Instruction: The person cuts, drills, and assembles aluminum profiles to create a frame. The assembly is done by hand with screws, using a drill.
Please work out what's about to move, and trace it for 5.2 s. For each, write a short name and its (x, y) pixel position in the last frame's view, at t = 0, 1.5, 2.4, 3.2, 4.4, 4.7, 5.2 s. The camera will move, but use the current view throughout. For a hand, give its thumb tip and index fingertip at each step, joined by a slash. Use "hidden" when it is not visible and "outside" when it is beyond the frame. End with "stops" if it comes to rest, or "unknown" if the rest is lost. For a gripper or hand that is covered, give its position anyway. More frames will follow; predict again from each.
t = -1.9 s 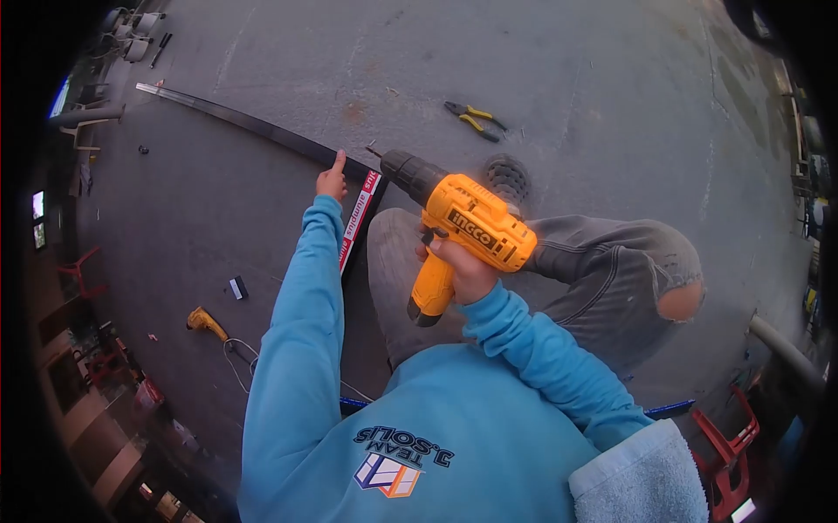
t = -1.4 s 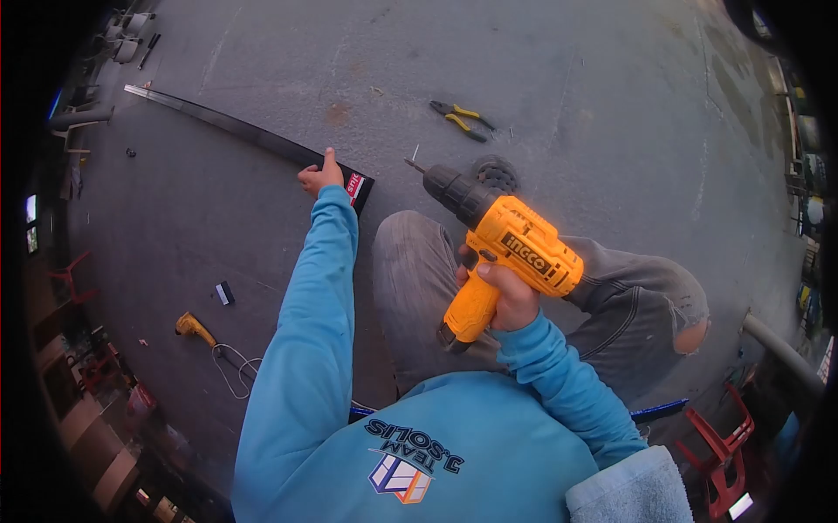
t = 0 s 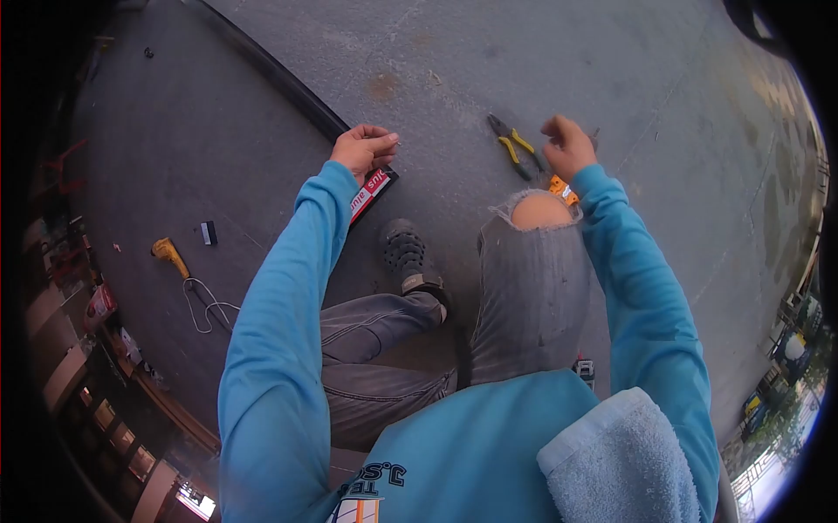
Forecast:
yellow-handled pliers: (513, 144) (513, 144) (465, 137) (463, 133) (514, 169) stops
black aluminum frame with red-and-white label: (314, 111) (266, 150) (337, 186) (346, 180) (336, 182) stops
small metal screw: hidden hidden hidden hidden hidden (446, 219) (408, 236)
left hand: (394, 136)/(388, 134) (290, 184)/(291, 195) (386, 265)/(350, 251) (387, 260)/(351, 245) (336, 191)/(362, 198) (335, 196)/(362, 201) (334, 201)/(357, 202)
right hand: (547, 145)/(545, 129) (500, 212)/(500, 194) (448, 183)/(440, 141) (463, 167)/(468, 137) (496, 240)/(491, 230) (458, 231)/(451, 221) (423, 252)/(416, 243)

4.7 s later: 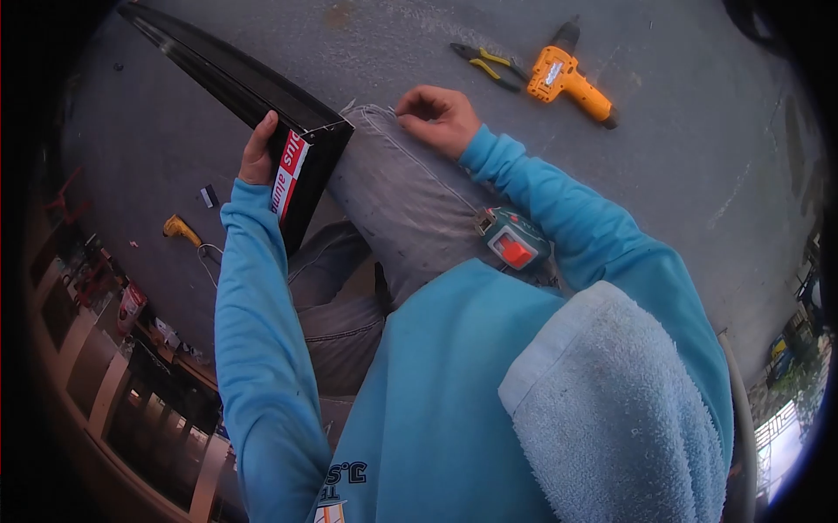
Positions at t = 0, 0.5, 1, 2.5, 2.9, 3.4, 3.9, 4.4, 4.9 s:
orange cordless drill: (557, 75) (557, 75) (557, 75) (563, 111) (500, 167) (495, 170) stops
black aluminum frame with red-and-white label: (272, 99) (279, 100) (277, 97) (298, 68) stops
small metal screw: (392, 111) (340, 131) (332, 129) hidden hidden hidden hidden hidden hidden
left hand: (264, 112)/(297, 112) (265, 117)/(298, 116) (266, 119)/(294, 112) (248, 28)/(289, 22) (251, 35)/(285, 36) (248, 34)/(284, 37) (250, 35)/(289, 40) stops
right hand: (407, 120)/(398, 112) (360, 144)/(350, 136) (352, 141)/(344, 129) (531, 143)/(535, 105) (474, 172)/(487, 137) (467, 174)/(485, 140) (469, 175)/(482, 140) (468, 175)/(482, 140) (464, 172)/(479, 132)

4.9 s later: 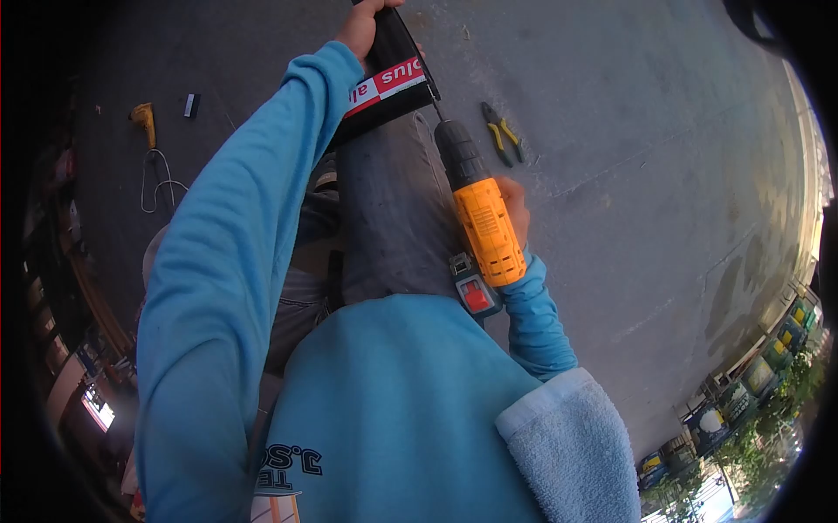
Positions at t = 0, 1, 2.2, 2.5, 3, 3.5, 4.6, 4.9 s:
orange cordless drill: (484, 217) (473, 208) (476, 194) (475, 198) (482, 206) (473, 207) (484, 206) (482, 205)
black aluminum frame with red-and-white label: (393, 47) (388, 44) (388, 30) (381, 32) (383, 28) (381, 31) (384, 17) (385, 14)
left hand: outside/(410, 23) (394, 8)/(409, 32) (383, 10)/(406, 42) (378, 8)/(400, 39) (382, 11)/(401, 38) (385, 11)/(394, 37) (404, 27)/(404, 53) (402, 30)/(402, 53)
right hand: (462, 205)/(490, 182) (454, 196)/(477, 176) (454, 203)/(471, 172) (453, 205)/(470, 174) (461, 213)/(482, 183) (451, 217)/(458, 179) (459, 208)/(474, 170) (457, 208)/(469, 169)

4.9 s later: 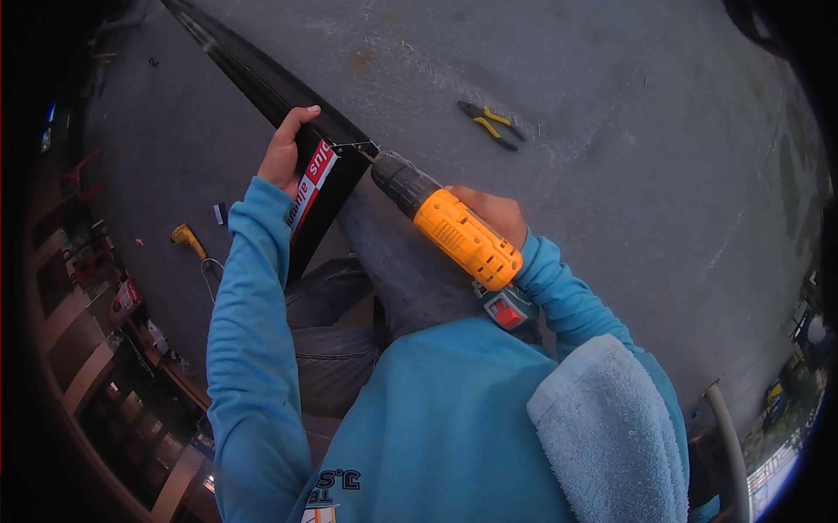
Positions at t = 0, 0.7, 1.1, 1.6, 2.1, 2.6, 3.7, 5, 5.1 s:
orange cordless drill: (456, 229) (453, 226) (456, 215) (450, 219) (478, 212) (558, 192) (534, 176) stops
yellow-handled pliers: (488, 122) (488, 122) (488, 122) (488, 122) (488, 122) (488, 122) (405, 193) (403, 183) (400, 183)
right hand: (448, 234)/(443, 192) (448, 229)/(444, 190) (443, 225)/(442, 183) (441, 228)/(440, 187) (469, 215)/(471, 175) (562, 208)/(577, 175) (416, 218)/(399, 220) (414, 203)/(395, 207) (413, 205)/(391, 214)

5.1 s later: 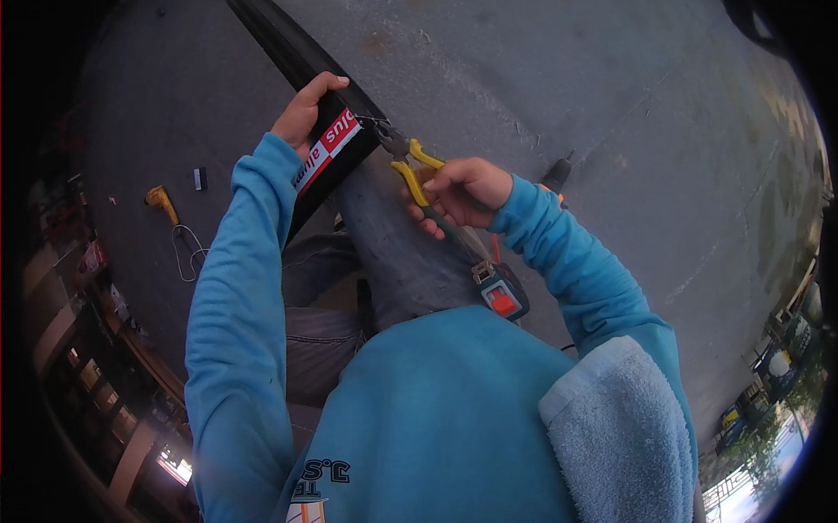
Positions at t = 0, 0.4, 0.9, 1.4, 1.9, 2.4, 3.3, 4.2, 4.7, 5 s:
yellow-handled pliers: (414, 165) (440, 187) (411, 165) (416, 159) (415, 160) (420, 159) (438, 168) (421, 160) (449, 146) (441, 120)
black aluminum frame with red-and-white label: (318, 69) (317, 64) (317, 64) (314, 62) (317, 61) (321, 63) (316, 66) (313, 68) (346, 81) (321, 42)
left hand: (340, 75)/(354, 96) (341, 73)/(357, 93) (343, 72)/(355, 92) (340, 72)/(354, 90) (333, 65)/(351, 81) (333, 69)/(367, 82) (329, 72)/(358, 91) (330, 74)/(354, 100) (374, 91)/(342, 34) (333, 150)/(377, 86)
right hand: (431, 187)/(403, 193) (458, 222)/(434, 210) (435, 197)/(404, 199) (432, 189)/(407, 193) (436, 188)/(409, 195) (443, 185)/(410, 197) (456, 194)/(447, 186) (432, 183)/(406, 182) (455, 179)/(446, 167) (428, 165)/(431, 146)

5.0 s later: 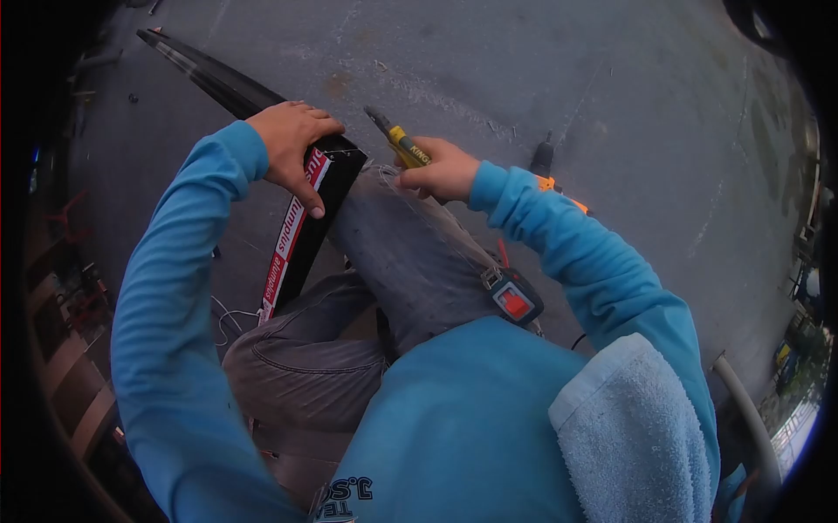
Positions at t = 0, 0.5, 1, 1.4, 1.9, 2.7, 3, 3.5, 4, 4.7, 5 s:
yellow-handled pliers: (402, 144) (357, 132) (362, 143) (380, 149) (382, 193) (464, 218) (485, 164) (500, 172) (432, 154) (395, 129) (386, 138)
black aluminum frame with red-and-white label: (268, 105) (261, 98) (263, 102) (259, 108) (265, 108) (260, 110) (302, 135) (277, 122) (237, 113) (247, 98) (244, 106)
small metal screw: hidden hidden hidden hidden hidden (404, 179) (463, 135) hidden hidden hidden hidden
left hand: (309, 201)/(334, 128) (287, 159)/(339, 116) (289, 160)/(325, 128) (284, 168)/(320, 132) (296, 159)/(326, 127) (286, 167)/(319, 131) (286, 162)/(318, 101) (304, 134)/(313, 150) (282, 136)/(289, 145) (280, 126)/(292, 123) (280, 132)/(294, 132)
right hand: (404, 189)/(404, 170) (340, 171)/(336, 154) (353, 175)/(348, 157) (374, 180)/(373, 165) (404, 212)/(381, 215) (482, 251)/(461, 230) (490, 186)/(496, 170) (495, 193)/(499, 184) (455, 184)/(422, 161) (430, 135)/(403, 125) (423, 146)/(399, 131)

